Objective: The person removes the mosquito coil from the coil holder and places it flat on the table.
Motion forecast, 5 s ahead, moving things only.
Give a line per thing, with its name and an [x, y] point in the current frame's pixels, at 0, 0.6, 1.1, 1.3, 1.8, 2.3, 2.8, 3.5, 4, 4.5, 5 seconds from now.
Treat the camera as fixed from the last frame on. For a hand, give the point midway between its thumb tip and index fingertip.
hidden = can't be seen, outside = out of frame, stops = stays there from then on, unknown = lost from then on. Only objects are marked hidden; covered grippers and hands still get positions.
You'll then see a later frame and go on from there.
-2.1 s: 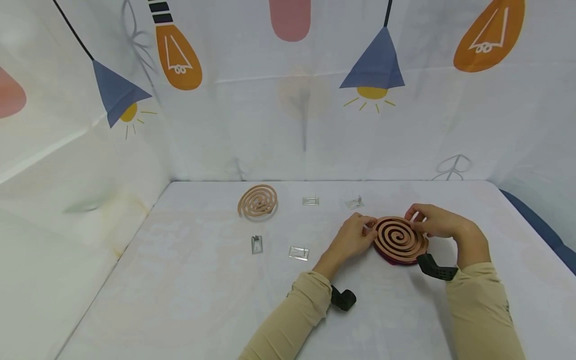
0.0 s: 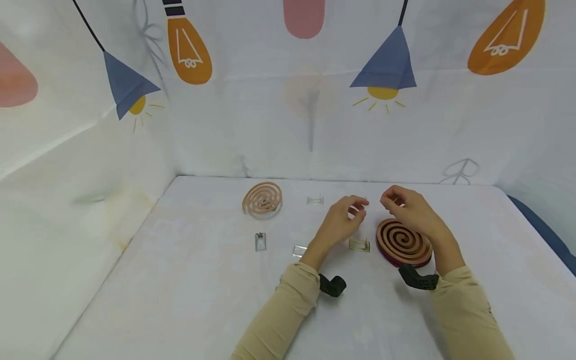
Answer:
left hand: [370, 209] [345, 198] [324, 191] [314, 189] [287, 184] [260, 181] [246, 189] [245, 193] [244, 192] stops
right hand: [385, 202] [355, 202] [338, 203] [333, 203] [315, 203] [298, 202] [286, 201] [281, 203] stops

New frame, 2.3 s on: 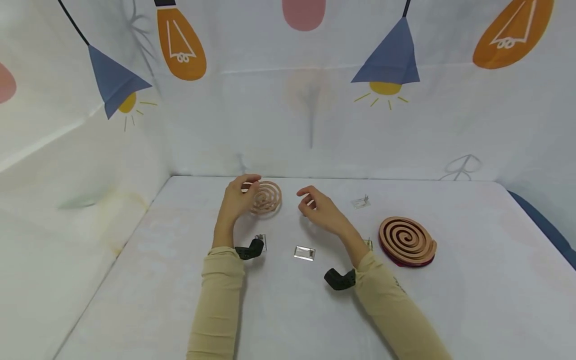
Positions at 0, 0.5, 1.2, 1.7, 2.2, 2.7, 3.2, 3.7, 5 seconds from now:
tan spiral mosquito coil: [265, 197] [265, 197] [262, 200] [261, 199] [261, 198] [261, 198] [262, 198] [273, 193] [301, 189]
left hand: [259, 181] [245, 189] [243, 193] [242, 192] [242, 190] [242, 187] [243, 187] [254, 185] [280, 179]
right hand: [299, 202] [286, 201] [281, 203] [281, 206] [280, 206] [281, 206] [282, 207] [294, 196] [324, 181]

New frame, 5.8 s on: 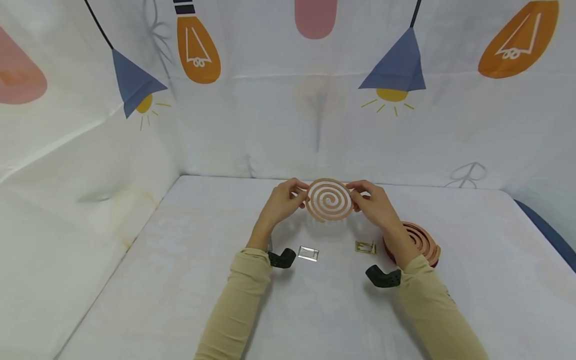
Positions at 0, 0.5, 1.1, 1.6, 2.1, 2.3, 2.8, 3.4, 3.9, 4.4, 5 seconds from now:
tan spiral mosquito coil: [328, 199] [343, 204] [365, 209] [378, 213] [393, 218] [395, 219] [401, 223] [408, 228] [411, 234] [412, 239] [411, 241]
left hand: [308, 192] [323, 197] [344, 206] [358, 213] [374, 220] [377, 222] [382, 225] [391, 230] [393, 234] stops
right hand: [351, 189] [366, 194] [386, 198] [400, 202] [416, 206] [418, 207] [423, 211] [432, 218] [436, 227] [436, 233] [434, 236]

